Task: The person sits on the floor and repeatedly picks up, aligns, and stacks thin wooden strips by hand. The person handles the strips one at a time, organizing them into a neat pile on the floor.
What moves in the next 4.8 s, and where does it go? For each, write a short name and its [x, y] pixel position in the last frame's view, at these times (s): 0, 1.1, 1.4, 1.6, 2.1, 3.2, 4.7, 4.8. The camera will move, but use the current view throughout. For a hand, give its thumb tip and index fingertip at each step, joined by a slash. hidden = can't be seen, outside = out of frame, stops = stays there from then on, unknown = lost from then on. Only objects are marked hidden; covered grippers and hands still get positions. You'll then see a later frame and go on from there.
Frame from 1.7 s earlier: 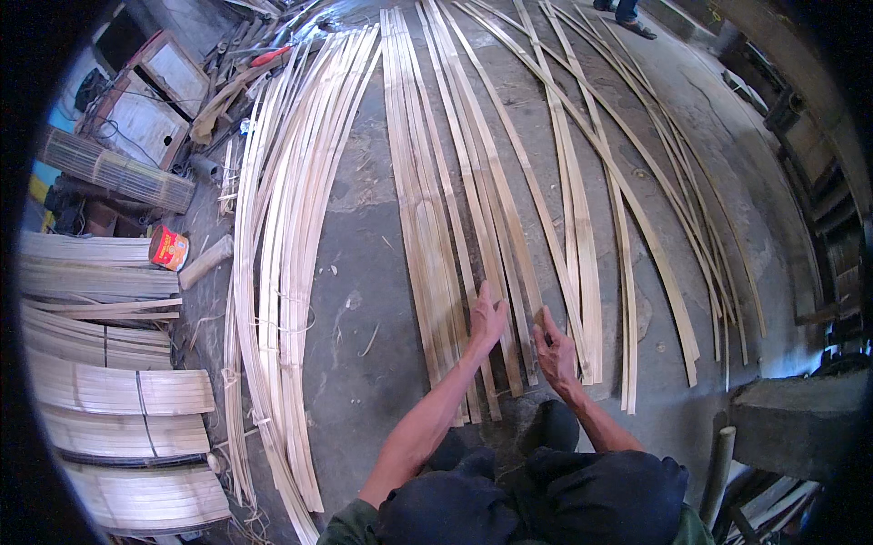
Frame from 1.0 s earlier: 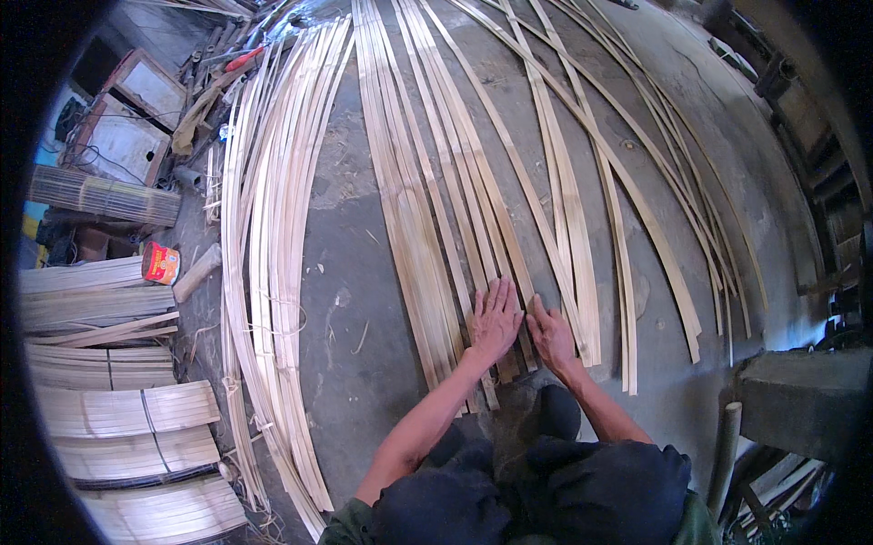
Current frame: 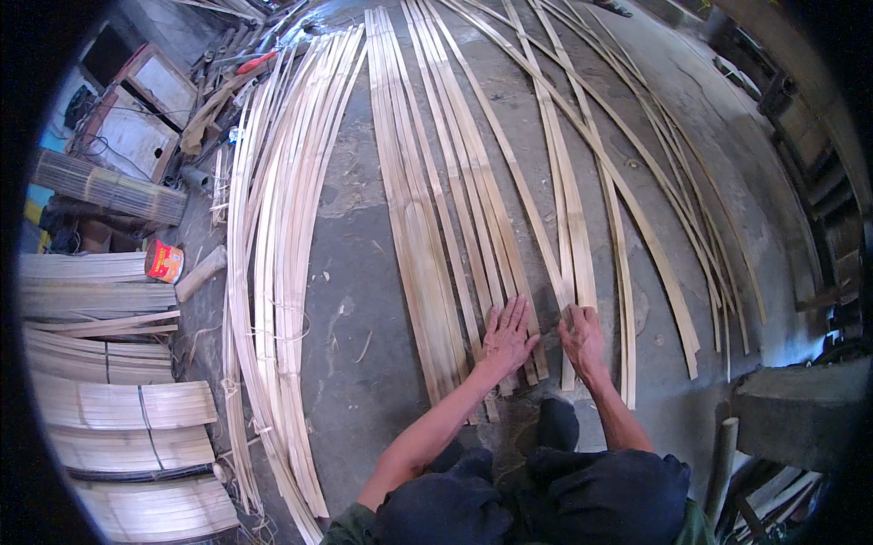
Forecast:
thin bamboo strip: [521, 184] [497, 190] [475, 194] [467, 194] [467, 192] hidden hidden hidden
left hand: [537, 337]/[526, 302] [495, 309]/[469, 281] [494, 309]/[476, 288] stops
right hand: [563, 323]/[573, 305] [530, 329]/[541, 303] [509, 326]/[516, 305] [502, 327]/[511, 303] [507, 327]/[512, 305] [496, 344]/[501, 316] [501, 352]/[499, 324] [501, 352]/[501, 325]

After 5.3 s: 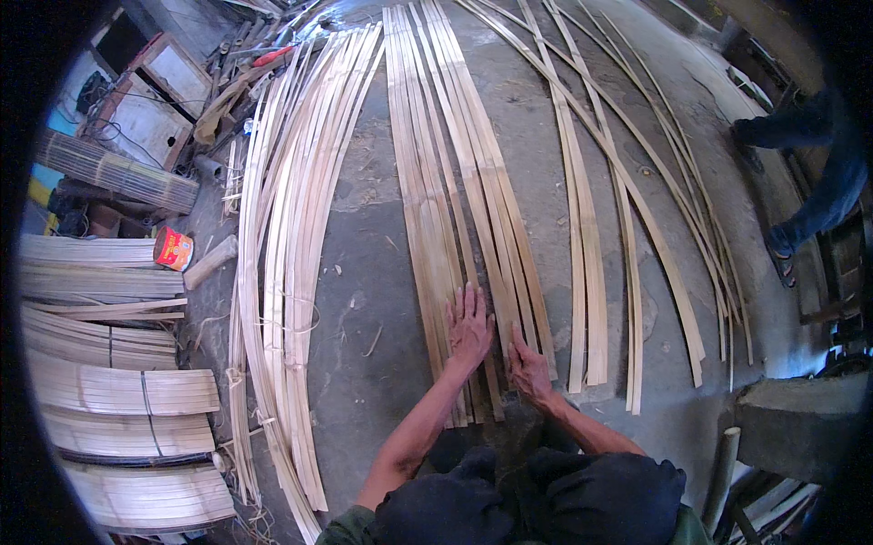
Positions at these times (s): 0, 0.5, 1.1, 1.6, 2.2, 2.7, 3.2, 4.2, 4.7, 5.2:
thin bamboo strip: hidden hidden hidden hidden [510, 187] [520, 189] [523, 196] [526, 222] [536, 199] [528, 188]
thin bamboo strip: hidden hidden hidden hidden hidden hidden hidden [483, 224] [479, 202] [495, 191]
left hand: [487, 316]/[477, 288] [481, 321]/[469, 294] [500, 312]/[481, 284] [506, 312]/[489, 283] [515, 322]/[503, 293] [541, 339]/[538, 308] [538, 339]/[536, 308] [511, 321]/[504, 294] [498, 297]/[489, 287] [522, 290]/[517, 284]
right hand: [510, 348]/[513, 323] [502, 348]/[506, 327] [502, 348]/[505, 324] [506, 349]/[509, 326] [534, 335]/[546, 312] [552, 326]/[560, 308] [550, 326]/[555, 305] [548, 329]/[556, 309] [563, 329]/[568, 307] [540, 340]/[546, 316]

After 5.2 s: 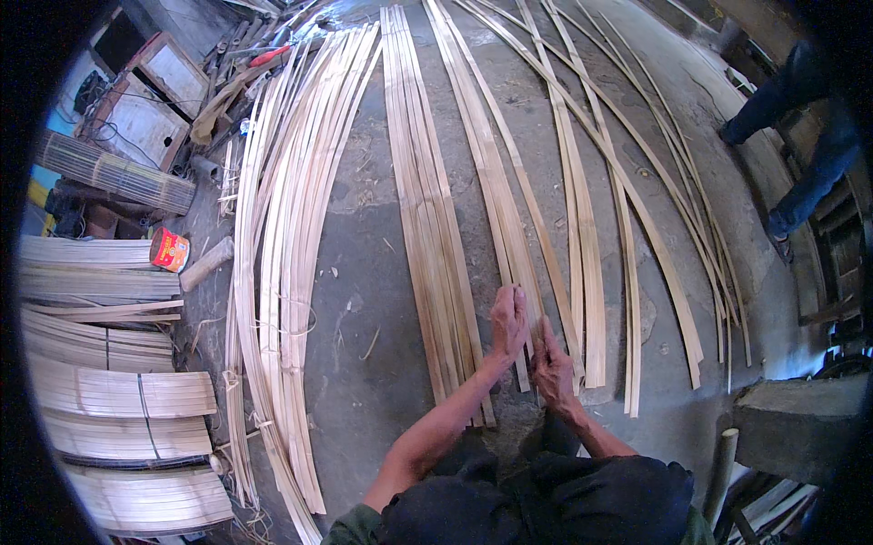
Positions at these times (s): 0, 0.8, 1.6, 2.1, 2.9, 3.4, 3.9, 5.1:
thin bamboo strip: [528, 191] [532, 205] [540, 218] [539, 201] [533, 197] [514, 195] [537, 192] [519, 205]
thin bamboo strip: hidden hidden hidden [530, 200] [466, 202] [467, 200] [466, 200] [470, 210]
left hand: [521, 293]/[517, 287] [538, 342]/[532, 308] [538, 341]/[532, 308] [541, 311]/[532, 288] [492, 303]/[494, 308] [493, 307]/[496, 306] stops
right hand: [539, 343]/[545, 319] [550, 342]/[552, 322] [548, 345]/[552, 322] [555, 348]/[564, 324] [568, 323]/[576, 308] [545, 319]/[553, 297] [570, 321]/[576, 296] [547, 328]/[547, 303]

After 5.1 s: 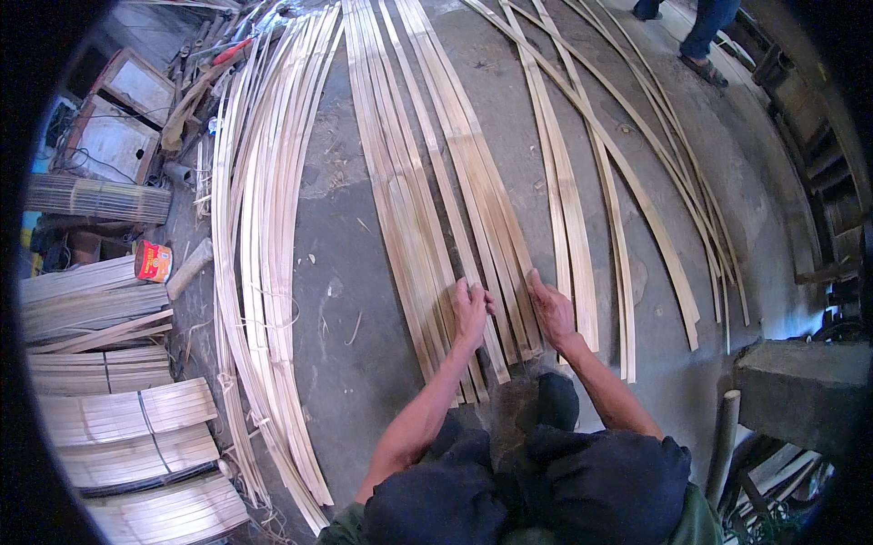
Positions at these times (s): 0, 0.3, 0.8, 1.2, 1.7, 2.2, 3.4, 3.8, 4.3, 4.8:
thin bamboo strip: [443, 180] [441, 180] [478, 166] hidden hidden hidden hidden hidden hidden hidden
thin bamboo strip: hidden hidden hidden hidden hidden hidden [484, 155] [517, 145] [515, 139] [515, 139]
thin bamboo strip: hidden hidden hidden hidden hidden hidden hidden hidden [417, 174] [427, 157]
left hand: [479, 283]/[479, 282] [474, 281]/[477, 286] [515, 271]/[512, 272] [526, 310]/[518, 278] [488, 261]/[468, 247] [487, 272]/[462, 245] [487, 276]/[460, 250] [490, 284]/[472, 261] [464, 301]/[447, 285] [452, 306]/[432, 289]
right hand: [534, 296]/[532, 270] [533, 294]/[533, 272] [529, 315]/[535, 293] [543, 308]/[549, 286] [496, 318]/[500, 294] [490, 327]/[499, 296] [538, 296]/[544, 276] [558, 282]/[562, 273] [539, 303]/[540, 285] [464, 350]/[466, 327]

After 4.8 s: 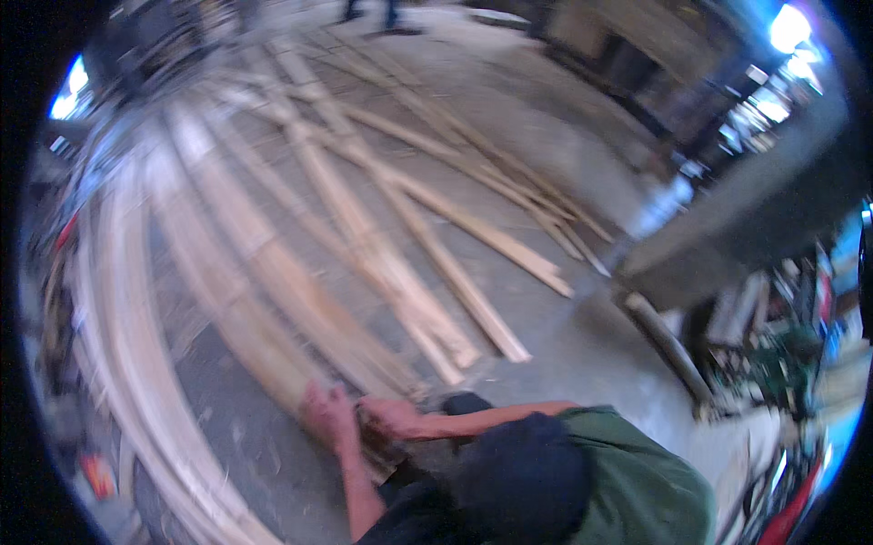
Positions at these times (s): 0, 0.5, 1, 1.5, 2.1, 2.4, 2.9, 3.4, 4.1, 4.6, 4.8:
thin bamboo strip: [300, 211] [300, 211] [300, 211] [300, 211] [300, 211] [300, 211] [300, 211] [300, 211] [308, 218] [311, 216] [292, 230]
thin bamboo strip: [252, 266] [214, 273] [236, 263] [304, 236] [301, 240] [294, 243] [264, 267] [272, 265] [259, 266] hidden hidden
left hand: [338, 388]/[314, 382] [309, 383]/[304, 377] [316, 348]/[319, 336] [384, 341]/[358, 321] [392, 352]/[368, 328] [367, 342]/[349, 329] [335, 347]/[314, 339] [339, 347]/[314, 337] [335, 347]/[307, 338] [362, 348]/[335, 330] [394, 352]/[371, 328]
right hand: [373, 418]/[363, 399] [348, 428]/[351, 421] [367, 408]/[359, 403] [403, 338]/[395, 317] [401, 344]/[390, 322] [399, 354]/[387, 330] [359, 384]/[348, 359] [372, 388]/[354, 362] [430, 318]/[428, 296] [417, 322]/[415, 302] [404, 330]/[402, 312]

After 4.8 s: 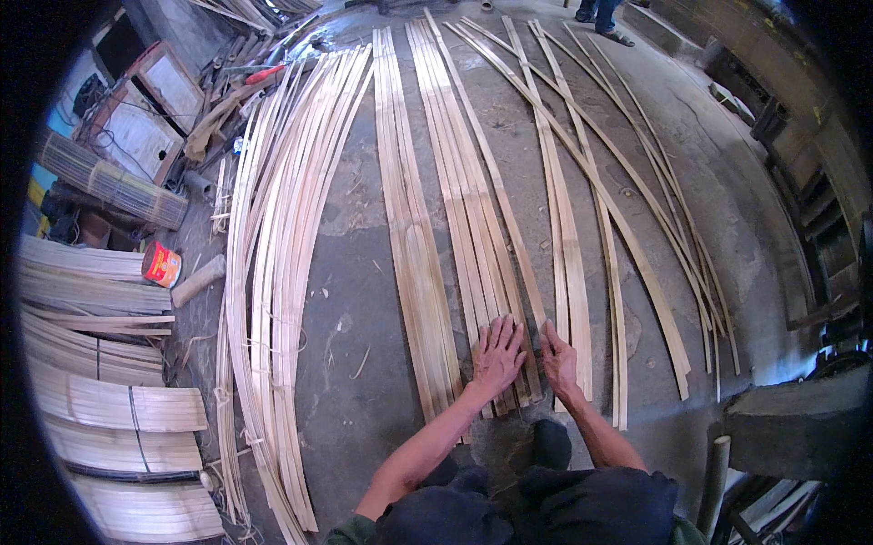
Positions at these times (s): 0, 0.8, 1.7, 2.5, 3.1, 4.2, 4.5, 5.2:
thin bamboo strip: hidden hidden [441, 219] [471, 214] [504, 210] [504, 221] stops
thin bamboo strip: hidden hidden hidden hidden hidden [429, 239] [428, 235] [452, 231]
left hand: [523, 352]/[519, 321] [517, 343]/[506, 315] [470, 323]/[449, 297] [495, 306]/[471, 275] [478, 344]/[468, 323] [444, 361]/[438, 346] [446, 361]/[438, 347] [471, 323]/[465, 308]
right hand: [543, 339]/[549, 324] [536, 342]/[546, 323] [472, 373]/[483, 342] [494, 361]/[505, 334] [541, 339]/[544, 318] [479, 380]/[479, 364] [462, 387]/[468, 369] [478, 364]/[480, 364]

